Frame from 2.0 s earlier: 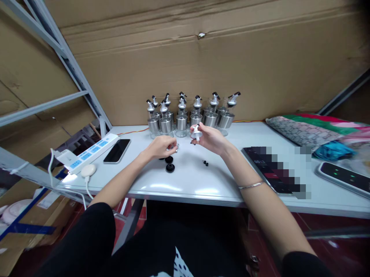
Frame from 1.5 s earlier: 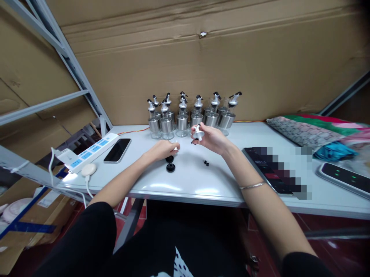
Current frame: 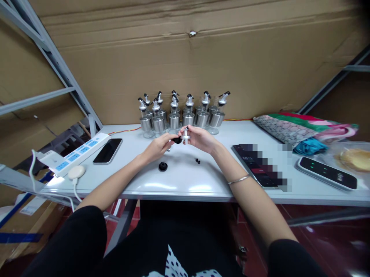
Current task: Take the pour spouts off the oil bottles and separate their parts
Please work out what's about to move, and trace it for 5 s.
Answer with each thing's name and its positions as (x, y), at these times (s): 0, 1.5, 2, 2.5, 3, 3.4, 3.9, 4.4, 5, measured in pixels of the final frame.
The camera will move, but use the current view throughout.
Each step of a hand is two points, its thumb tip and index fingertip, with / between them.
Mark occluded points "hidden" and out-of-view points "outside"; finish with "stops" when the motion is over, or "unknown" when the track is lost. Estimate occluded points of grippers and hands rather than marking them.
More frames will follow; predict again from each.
silver pour spout: (186, 136) (181, 132) (179, 132) (180, 132) (178, 135) (178, 135) (178, 135) (178, 135) (173, 136)
left hand: (173, 143)/(178, 138) (174, 144)/(175, 141) (172, 142)/(173, 139) (171, 142)/(171, 137) (171, 144)/(173, 132) (174, 146)/(179, 132) stops
right hand: (185, 125)/(183, 132) (185, 126)/(182, 126) (186, 126)/(182, 126) (185, 127)/(182, 127) (183, 129)/(180, 131) (182, 131)/(179, 132) (181, 131)/(179, 133) (181, 131)/(179, 134) (175, 139)/(175, 136)

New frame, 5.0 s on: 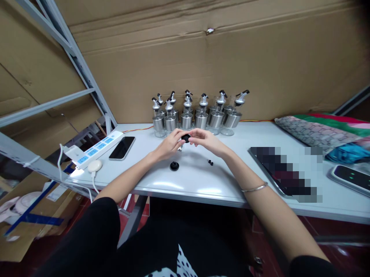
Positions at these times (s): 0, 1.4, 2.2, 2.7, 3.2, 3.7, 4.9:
silver pour spout: (186, 135) (185, 143) (184, 136) (181, 140) stops
black round stopper: (186, 138) (185, 144) (184, 141) (181, 145) stops
black spout lever: hidden hidden hidden hidden (203, 148) (201, 140) (189, 138)
left hand: (185, 142)/(191, 134) (182, 148)/(177, 150) (186, 144)/(187, 136) (185, 145)/(187, 141) (186, 147)/(189, 131) (183, 148)/(191, 131) (180, 147)/(189, 129)
right hand: (188, 139)/(187, 136) (187, 149)/(187, 143) (188, 141)/(187, 138) (202, 143)/(200, 144) (201, 145)/(204, 149) (203, 138)/(203, 138) (190, 140)/(187, 133)

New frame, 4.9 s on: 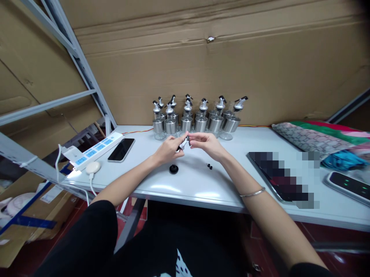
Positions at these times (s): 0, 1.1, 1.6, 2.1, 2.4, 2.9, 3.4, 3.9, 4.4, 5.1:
silver pour spout: (184, 143) (183, 143) (184, 144) (184, 144) (184, 144) (185, 146) (184, 145) (188, 143) (224, 129) (232, 130)
black round stopper: (180, 148) (179, 147) (180, 147) (180, 149) (180, 149) (181, 151) (180, 149) (183, 146) (220, 136) (227, 137)
black spout lever: (189, 142) (187, 140) (190, 140) (189, 139) (188, 139) (188, 140) (188, 138) (191, 138) (227, 125) (234, 125)
left hand: (180, 150)/(189, 132) (181, 149)/(186, 135) (180, 149)/(188, 131) (180, 150)/(188, 135) (181, 150)/(188, 135) (181, 153)/(188, 138) (180, 151)/(186, 130) (183, 150)/(191, 135) (187, 107)/(193, 95) (200, 104)/(202, 103)
right hand: (190, 144)/(187, 136) (188, 142)/(188, 138) (189, 138)/(192, 138) (190, 139)/(188, 138) (190, 141)/(188, 137) (189, 146)/(184, 143) (188, 144)/(183, 142) (192, 136)/(186, 139) (225, 117)/(224, 126) (232, 120)/(231, 125)

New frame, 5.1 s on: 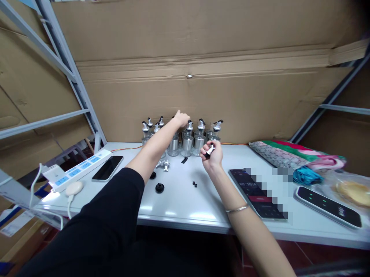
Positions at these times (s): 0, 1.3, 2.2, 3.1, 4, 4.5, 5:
silver pour spout: (211, 149) (196, 148) (178, 151) (193, 135) (185, 121) stops
black round stopper: (208, 155) (195, 152) hidden hidden hidden hidden hidden
black spout lever: (213, 145) (205, 143) (183, 144) (195, 127) (185, 118) stops
steel and glass oil bottle: hidden (175, 175) (175, 174) (184, 155) hidden hidden hidden
left hand: (186, 125)/(187, 124) (184, 152)/(182, 153) (184, 160)/(182, 152) (174, 161)/(177, 151) (166, 168)/(170, 159) (166, 169)/(162, 161) (168, 170)/(167, 167)
right hand: (211, 141)/(210, 145) (199, 137)/(195, 143) (174, 142)/(180, 144) (185, 146)/(196, 122) (183, 136)/(189, 120) (171, 168)/(167, 163) (177, 169)/(172, 168)

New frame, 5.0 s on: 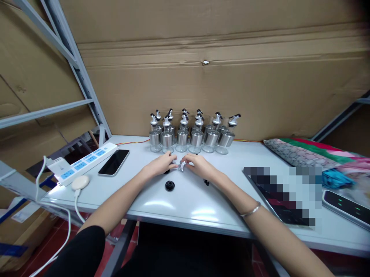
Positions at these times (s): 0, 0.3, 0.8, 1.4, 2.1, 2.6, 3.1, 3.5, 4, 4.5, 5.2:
silver pour spout: (182, 165) (186, 161) (187, 157) (190, 155) (187, 151) (186, 151) (187, 152) (188, 155) (192, 154) stops
small black spout tip: (205, 182) (205, 182) (205, 182) (205, 182) (205, 182) (205, 181) (195, 170) (194, 160) (196, 151) stops
left hand: (177, 166)/(176, 163) (179, 165)/(180, 163) (178, 166)/(181, 165) (181, 166)/(183, 167) (186, 160)/(187, 152) (183, 158)/(186, 151) (182, 159)/(187, 152) (184, 160)/(189, 154) (185, 163)/(191, 156) stops
right hand: (187, 165)/(182, 165) (190, 161)/(184, 158) (189, 158)/(187, 154) (191, 156)/(189, 151) (192, 152)/(189, 153) (206, 181)/(202, 179) (194, 169)/(195, 173) (192, 157)/(191, 159) (197, 147)/(195, 150) (196, 146)/(191, 150) (197, 147)/(191, 153)

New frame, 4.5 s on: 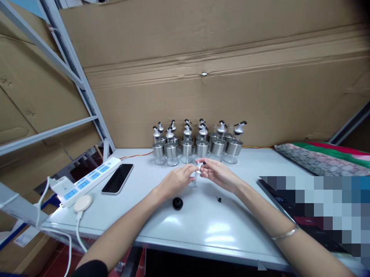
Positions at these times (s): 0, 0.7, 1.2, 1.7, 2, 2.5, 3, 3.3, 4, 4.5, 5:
silver pour spout: (198, 168) (199, 169) (200, 168) (202, 168) (200, 171) (202, 169) (201, 169) (205, 164) (205, 159) (200, 163) (200, 166)
small black spout tip: (202, 163) (203, 163) (203, 164) (204, 162) (203, 165) (205, 163) (205, 163) (210, 159) (213, 155) (207, 161) (207, 163)
black round stopper: (177, 188) (177, 188) (177, 188) (175, 186) (182, 177) (190, 171) (192, 173) (196, 172) (200, 171) (196, 171) (198, 174)
left hand: (193, 179)/(199, 171) (193, 179)/(200, 171) (183, 177)/(181, 174) (178, 179)/(176, 182) (181, 168)/(179, 170) (185, 164)/(184, 167) (185, 166)/(185, 168) (189, 171)/(196, 167) (193, 173)/(191, 173) (193, 173)/(195, 156) (195, 175)/(199, 163)
right hand: (202, 159)/(197, 162) (204, 160)/(197, 166) (203, 161)/(198, 166) (203, 157)/(201, 164) (201, 160)/(197, 167) (205, 158)/(201, 165) (205, 160)/(200, 164) (207, 154)/(204, 161) (214, 150)/(209, 153) (206, 157)/(202, 160) (205, 160)/(202, 161)

